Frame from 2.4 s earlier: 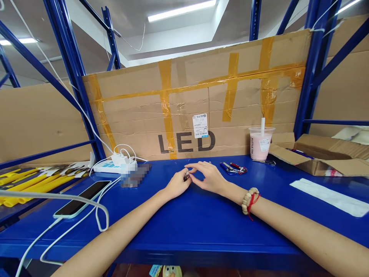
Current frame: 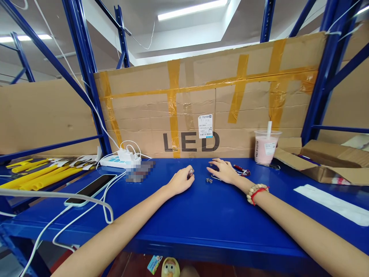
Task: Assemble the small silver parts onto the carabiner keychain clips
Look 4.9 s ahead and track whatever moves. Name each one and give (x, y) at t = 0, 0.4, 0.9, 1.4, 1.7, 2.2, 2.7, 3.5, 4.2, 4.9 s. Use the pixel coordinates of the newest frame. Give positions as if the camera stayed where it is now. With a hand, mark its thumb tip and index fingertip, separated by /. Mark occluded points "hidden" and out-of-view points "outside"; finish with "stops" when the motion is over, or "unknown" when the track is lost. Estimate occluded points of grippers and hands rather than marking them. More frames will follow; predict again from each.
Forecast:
metal carabiner keychain clip: (190, 174) (191, 173) (191, 175) (191, 175) (192, 175) (192, 176) (191, 173) (194, 172) (197, 172) (196, 174)
small silver part: hidden hidden hidden hidden hidden hidden (212, 159) (196, 167) (200, 171) (199, 173)
left hand: (192, 175)/(192, 176) (194, 175)/(191, 177) (193, 177)/(192, 179) (198, 175)/(193, 180) (198, 175)/(193, 180) (198, 176)/(192, 182) (198, 173)/(192, 180) (200, 174)/(196, 177) (197, 173)/(198, 178) (198, 176)/(202, 174)
right hand: (208, 167)/(208, 164) (206, 168)/(207, 166) (208, 166)/(208, 168) (214, 165)/(212, 169) (215, 166)/(212, 166) (215, 166)/(213, 165) (215, 160)/(213, 160) (196, 167)/(195, 163) (199, 172)/(200, 173) (198, 177)/(202, 179)

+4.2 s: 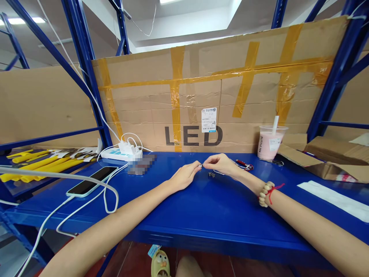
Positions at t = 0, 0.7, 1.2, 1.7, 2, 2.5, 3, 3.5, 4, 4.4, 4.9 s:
left hand: (200, 167)/(200, 172) (200, 169)/(205, 168) (200, 163)/(205, 163) (200, 164)/(204, 166) (202, 166)/(205, 169) (202, 169)/(204, 172) (201, 169)/(204, 171) (201, 169)/(205, 169) (201, 169)/(203, 169) (201, 170)/(199, 172) (200, 169)/(204, 166)

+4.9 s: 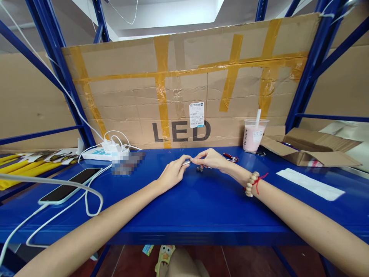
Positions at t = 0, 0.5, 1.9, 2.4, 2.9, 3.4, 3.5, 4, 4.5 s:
left hand: (188, 165)/(191, 161) (189, 165)/(192, 163) (187, 160)/(191, 160) (188, 163)/(190, 165) (189, 165)/(187, 167) (190, 165)/(189, 167) (191, 166)/(189, 169) (188, 165)/(189, 166) (186, 160)/(190, 158)
right hand: (190, 162)/(194, 165) (191, 165)/(194, 166) (188, 159)/(191, 157) (191, 159)/(193, 161) (191, 163)/(195, 164) (193, 163)/(195, 163) (193, 165)/(195, 164) (189, 163)/(194, 165) (188, 158)/(190, 159)

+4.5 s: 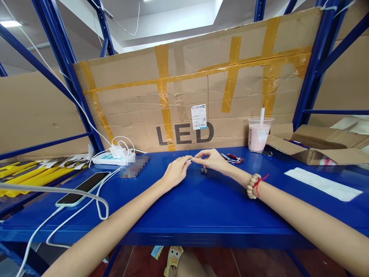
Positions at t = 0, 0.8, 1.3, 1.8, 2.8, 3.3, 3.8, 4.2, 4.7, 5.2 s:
small silver part: (192, 159) (193, 164) (194, 166) (193, 166) (194, 164) (196, 166) (193, 164) (194, 162) stops
left hand: (190, 162)/(194, 160) (192, 166)/(194, 167) (191, 168)/(194, 171) (190, 168)/(194, 170) (193, 168)/(195, 170) (194, 167)/(195, 172) (192, 167)/(197, 166) (193, 165)/(197, 163) (191, 162)/(195, 161) (191, 162)/(194, 164)
right hand: (192, 160)/(194, 161) (195, 162)/(196, 163) (194, 165)/(196, 167) (192, 167)/(195, 168) (193, 166)/(196, 167) (196, 166)/(199, 170) (193, 164)/(200, 173) (194, 162)/(199, 171) (196, 155)/(198, 163) (196, 158)/(195, 160)

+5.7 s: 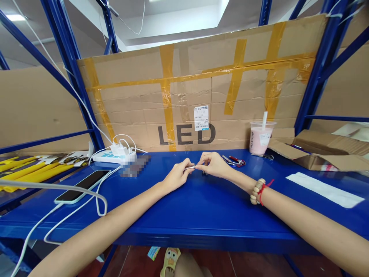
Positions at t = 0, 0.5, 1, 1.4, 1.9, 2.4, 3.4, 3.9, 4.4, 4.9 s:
left hand: (193, 168)/(192, 170) (192, 166)/(197, 165) (190, 163)/(195, 163) (191, 166)/(194, 167) (192, 167)/(193, 169) (192, 165)/(195, 163) (192, 164)/(192, 166) (194, 168)/(192, 170) (190, 169)/(192, 175) (193, 168)/(195, 168)

